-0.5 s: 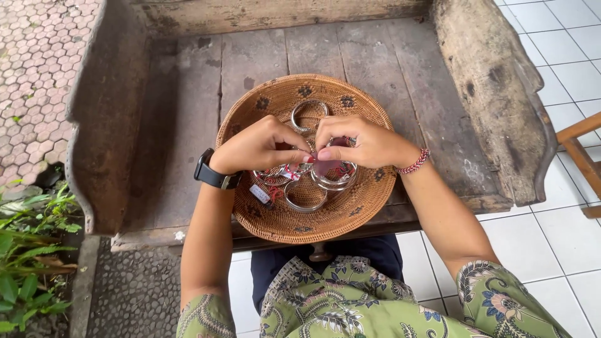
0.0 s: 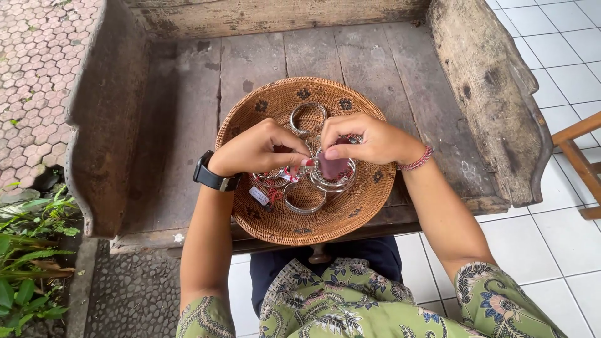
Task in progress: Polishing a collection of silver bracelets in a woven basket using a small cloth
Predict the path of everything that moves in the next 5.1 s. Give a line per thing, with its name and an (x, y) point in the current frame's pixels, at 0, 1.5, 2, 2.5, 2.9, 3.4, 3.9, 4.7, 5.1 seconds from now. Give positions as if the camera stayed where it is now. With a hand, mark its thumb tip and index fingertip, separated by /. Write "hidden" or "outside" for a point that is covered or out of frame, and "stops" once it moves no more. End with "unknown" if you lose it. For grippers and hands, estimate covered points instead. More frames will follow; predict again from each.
small mauve polishing cloth: (333, 164) (327, 170) (334, 169) (337, 171) (341, 171) (341, 174) (339, 170) (345, 173) (324, 163)
left hand: (311, 163)/(313, 169) (311, 168)/(319, 170) (309, 169)/(315, 171) (308, 171)/(311, 176) (306, 171)/(308, 177) (308, 175)/(308, 180) (306, 172)/(310, 177) (300, 174)/(305, 179) (308, 154)/(314, 160)
right hand: (325, 155)/(327, 161) (321, 162)/(324, 166) (328, 161)/(331, 164) (329, 163)/(331, 166) (333, 161)/(336, 165) (332, 167)/(334, 170) (333, 161)/(336, 167) (339, 160)/(342, 166) (318, 153)/(321, 160)

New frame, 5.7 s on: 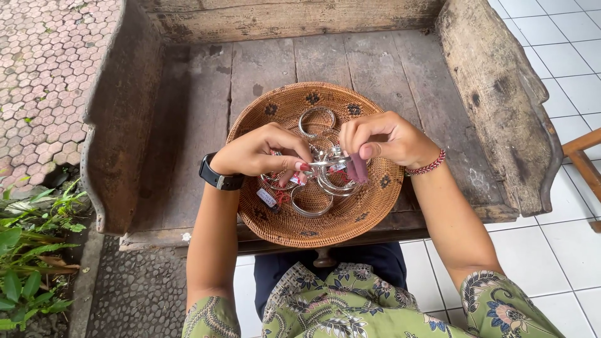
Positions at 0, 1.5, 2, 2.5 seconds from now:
small mauve polishing cloth: (357, 168) (335, 167) (359, 164) (336, 171)
left hand: (307, 166)/(311, 175) (318, 158)/(332, 157) (311, 158)/(321, 162) (317, 166)/(317, 171)
right hand: (353, 153)/(356, 162) (327, 157)/(331, 162) (357, 151)/(362, 160) (329, 164)/(330, 168)

